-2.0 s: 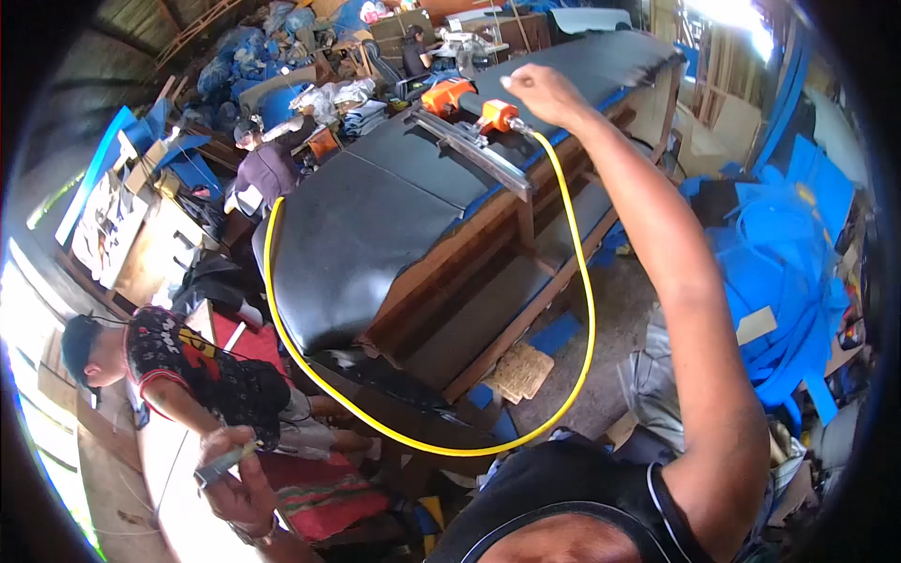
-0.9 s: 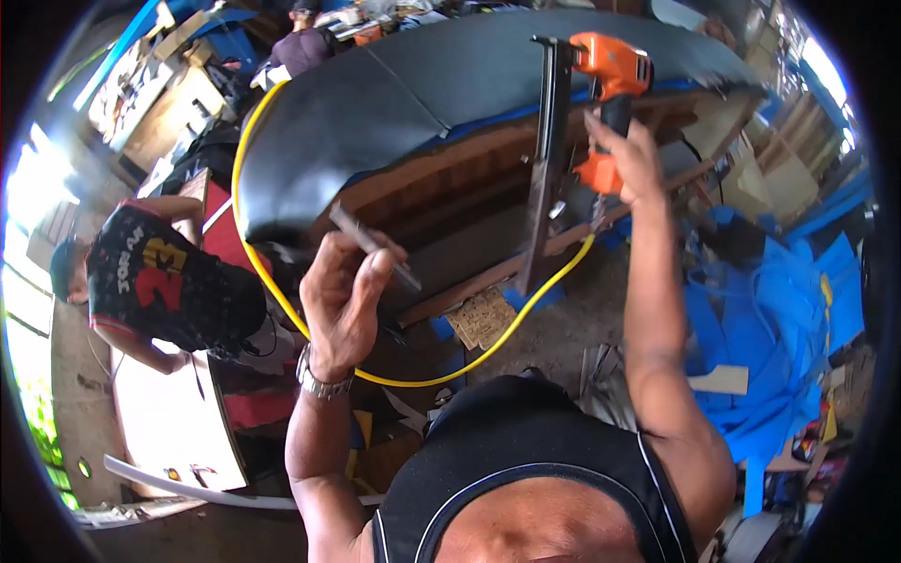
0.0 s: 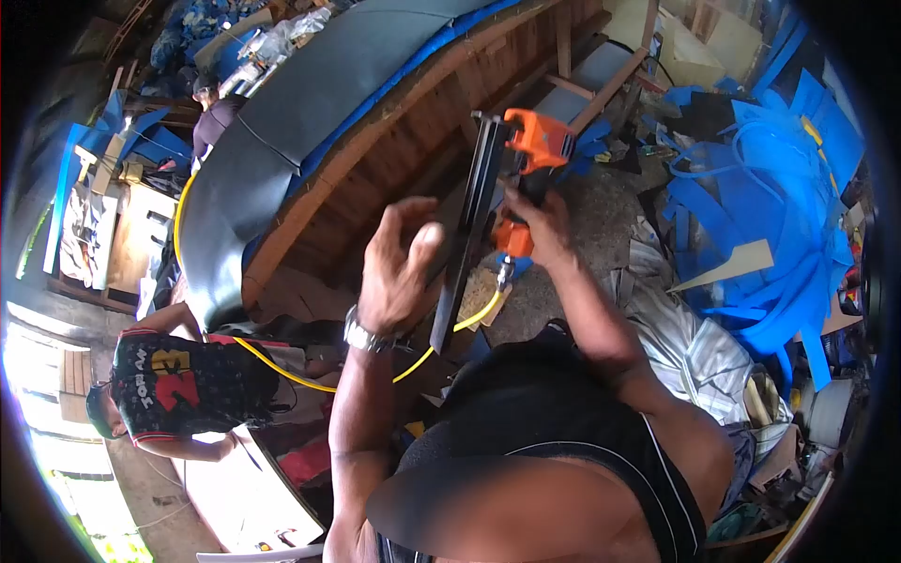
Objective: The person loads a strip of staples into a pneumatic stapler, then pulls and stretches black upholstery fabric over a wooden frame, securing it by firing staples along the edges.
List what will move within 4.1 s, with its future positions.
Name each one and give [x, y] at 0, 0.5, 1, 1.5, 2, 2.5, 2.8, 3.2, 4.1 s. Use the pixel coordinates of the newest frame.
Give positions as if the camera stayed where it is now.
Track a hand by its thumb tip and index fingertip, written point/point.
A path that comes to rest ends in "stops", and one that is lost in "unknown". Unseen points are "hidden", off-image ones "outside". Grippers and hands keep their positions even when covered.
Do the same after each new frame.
orange pneumatic stapler: [515, 176] [461, 164] [435, 186] [437, 170] [479, 178] [503, 160] [497, 142] [485, 119] [464, 120]
black upholstery fabric: [317, 84] [317, 84] [317, 84] [317, 84] [317, 84] [317, 84] [331, 58] [336, 57] [346, 74]
yellow air hose: [303, 381] [296, 411] [317, 392] [304, 410] [309, 403] [303, 381] [314, 358] [293, 362] [343, 386]
left hand: [445, 233]/[427, 208] [407, 249]/[379, 220] [419, 223]/[402, 217] [433, 246]/[381, 209] [275, 202]/[318, 175] [250, 163]/[296, 163] [232, 163]/[279, 133] [257, 135]/[274, 141] [314, 179]/[334, 190]
right hand: [510, 188]/[513, 187] [451, 181]/[466, 170] [422, 238]/[441, 200] [494, 176]/[445, 170] [482, 214]/[484, 208] [507, 200]/[508, 199] [492, 181]/[489, 180] [470, 147]/[473, 151] [442, 145]/[456, 144]

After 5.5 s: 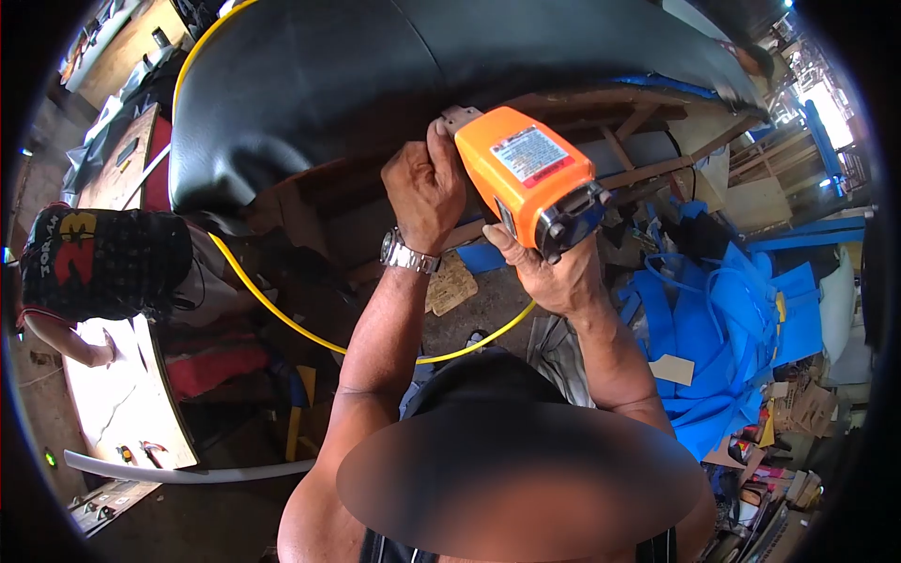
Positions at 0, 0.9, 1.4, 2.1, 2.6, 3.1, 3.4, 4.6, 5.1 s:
orange pneumatic stapler: [524, 180] [508, 193] [512, 202] [514, 210] [512, 205] [382, 262] [354, 251] [337, 270] [292, 275]
black upholstery fabric: [493, 49] [471, 34] [451, 36] [463, 23] [462, 32] [436, 51] [422, 55] [392, 56] [387, 56]
yellow air hose: [303, 334] [270, 369] [271, 389] [278, 388] [270, 379] [186, 337] [185, 301] stops
left hand: [441, 129]/[439, 160] [412, 130]/[405, 173] [226, 150]/[280, 180] [226, 157]/[282, 190] [259, 197]/[308, 210] [287, 186]/[304, 206] [291, 185]/[305, 200] [297, 197]/[315, 179] [337, 197]/[340, 177]
right hand: [486, 240]/[504, 205] [474, 248]/[489, 233] [472, 243]/[478, 233] [473, 250]/[481, 245] [470, 245]/[477, 241] [349, 325]/[356, 294] [330, 314]/[341, 280] [329, 327]/[323, 300] [306, 335]/[295, 311]

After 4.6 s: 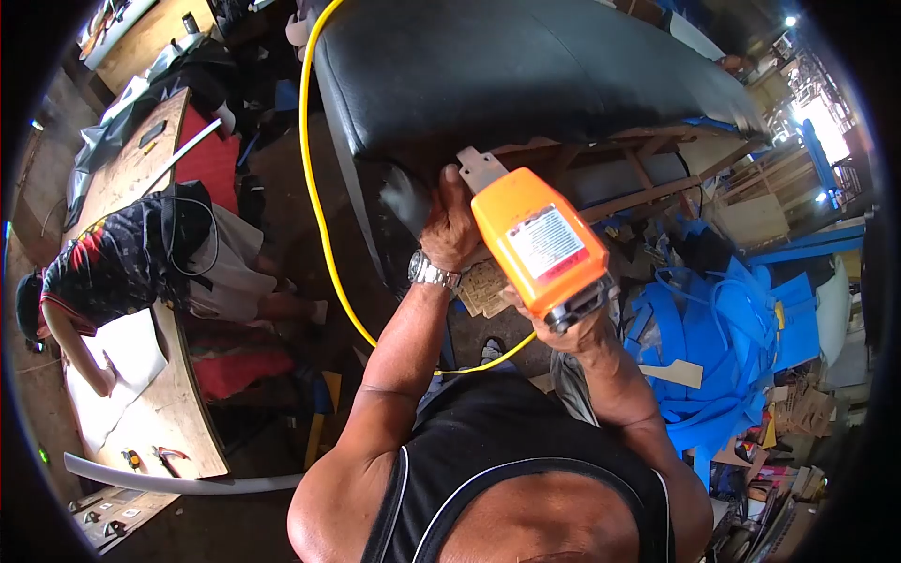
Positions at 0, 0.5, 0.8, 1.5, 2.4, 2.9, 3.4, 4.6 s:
orange pneumatic stapler: [536, 242] [498, 242] [499, 251] [440, 311] [658, 283] [644, 236] [603, 210] [659, 224]
black upholstery fabric: [549, 73] [533, 71] [530, 69] [536, 62] [654, 85] [657, 80] [631, 74] [648, 80]
yellow air hose: [331, 267] [323, 272] [322, 283] [318, 289] [404, 287] [488, 320] [441, 306] [448, 263]
left hand: [465, 176]/[477, 163] [491, 183]/[488, 167] [492, 183]/[488, 165] [500, 268]/[500, 249] [559, 168]/[567, 147] [550, 146]/[548, 180] [548, 144]/[538, 175] [534, 90]/[528, 76]
right hand: [513, 296]/[523, 268] [503, 302]/[501, 277] [506, 309]/[498, 282] [457, 331]/[471, 275] [618, 311]/[643, 297] [622, 282]/[635, 261] [591, 245]/[602, 226] [622, 262]/[641, 238]

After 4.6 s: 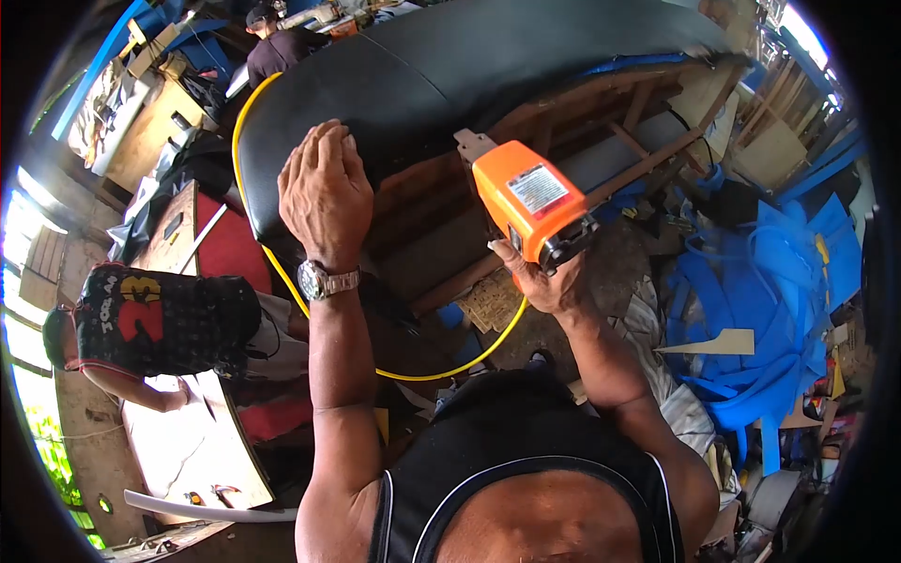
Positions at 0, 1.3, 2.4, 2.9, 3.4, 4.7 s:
orange pneumatic stapler: [531, 201] [597, 204] [778, 122] [801, 123] [840, 199] [693, 18]
black upholstery fabric: [472, 59] [538, 35] stops
yellow air hose: [298, 300] [414, 338] [510, 252] [512, 98] [762, 50] [719, 88]
left hand: [347, 139]/[342, 130] [512, 95]/[469, 49] [479, 282]/[462, 286] [296, 8]/[280, 12] unknown
right hand: [494, 255]/[513, 223] [568, 246]/[584, 216] [803, 134]/[786, 114] [820, 139]/[806, 106] [836, 193]/[829, 175] [700, 27]/[700, 12]

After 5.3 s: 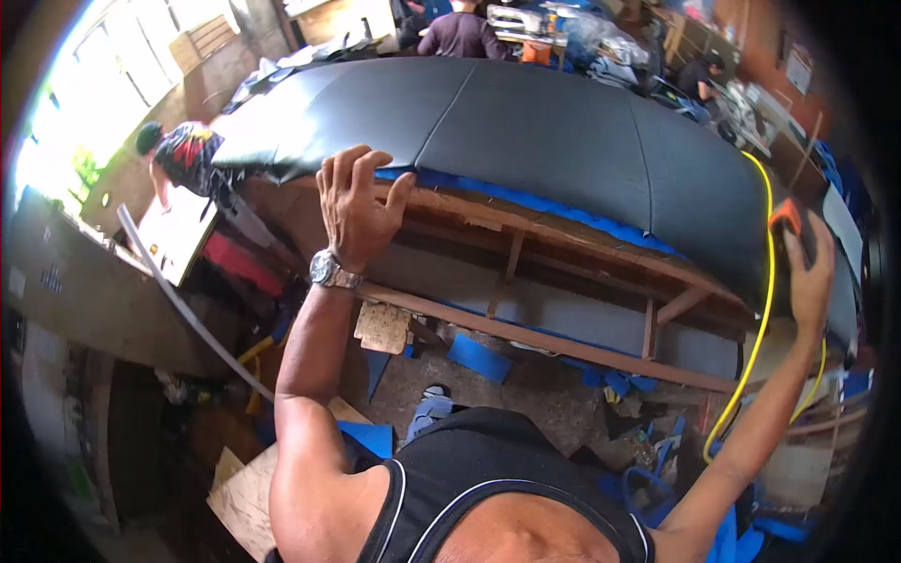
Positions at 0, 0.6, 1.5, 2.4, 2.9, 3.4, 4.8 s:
orange pneumatic stapler: [793, 232] [767, 244] stops
black upholstery fabric: [521, 129] [480, 107] [470, 102] [462, 111] [465, 113] [465, 102] [459, 124]
yellow air hose: [760, 338] [723, 397] stops
left hand: [403, 175]/[387, 153] [384, 138]/[385, 131] [386, 147]/[386, 137] [398, 194]/[388, 159] [378, 191]/[382, 165] [374, 182]/[376, 165] [372, 187]/[375, 173]
right hand: [799, 238]/[814, 213] [444, 154]/[433, 125] [409, 106]/[411, 128] [408, 157]/[395, 184] [417, 151]/[408, 194] [393, 132]/[411, 160] [399, 177]/[393, 211]

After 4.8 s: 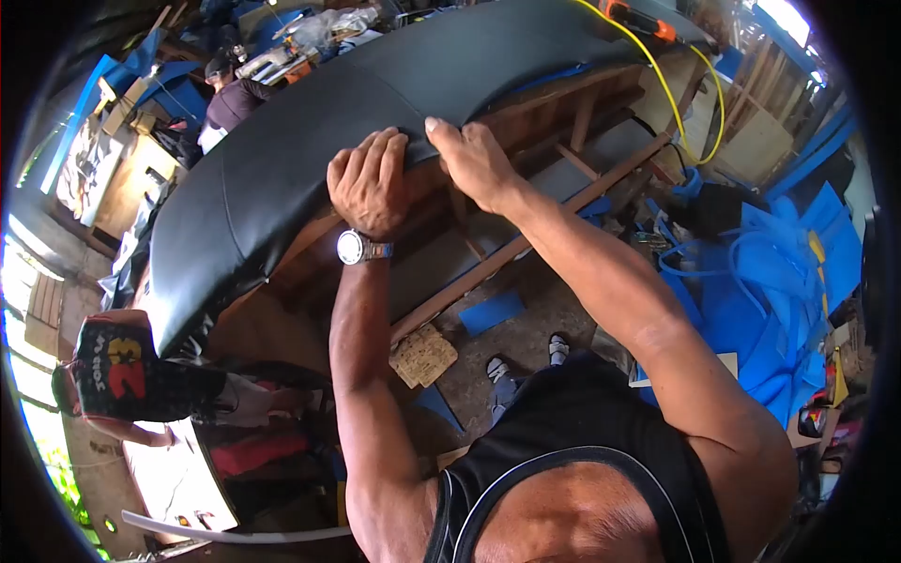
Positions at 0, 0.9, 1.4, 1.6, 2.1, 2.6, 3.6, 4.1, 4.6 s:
orange pneumatic stapler: [638, 21] [638, 21] [638, 21] [638, 21] [638, 21] [638, 21] [627, 15] [589, 174] [496, 191]
black upholstery fabric: [401, 82] [392, 78] [397, 84] [413, 88] [418, 76] [442, 72] [429, 75] [413, 77] [402, 83]
yellow air hose: [679, 120] [679, 120] [679, 120] [679, 120] [679, 120] [679, 120] [658, 95] [516, 203] [455, 231]
left hand: [405, 151]/[402, 134] [399, 144]/[394, 123] [405, 157]/[403, 138] [398, 79]/[387, 60] [419, 100]/[408, 76] [440, 115]/[418, 71] [434, 140]/[417, 85] [430, 146]/[430, 87] [427, 148]/[429, 90]
right hand: [429, 120]/[442, 155] [417, 106]/[425, 129] [432, 131]/[439, 168] [432, 129]/[440, 166] [433, 111]/[437, 137] [436, 142]/[450, 167] [649, 31]/[655, 22] [569, 218]/[571, 195] [485, 228]/[491, 203]

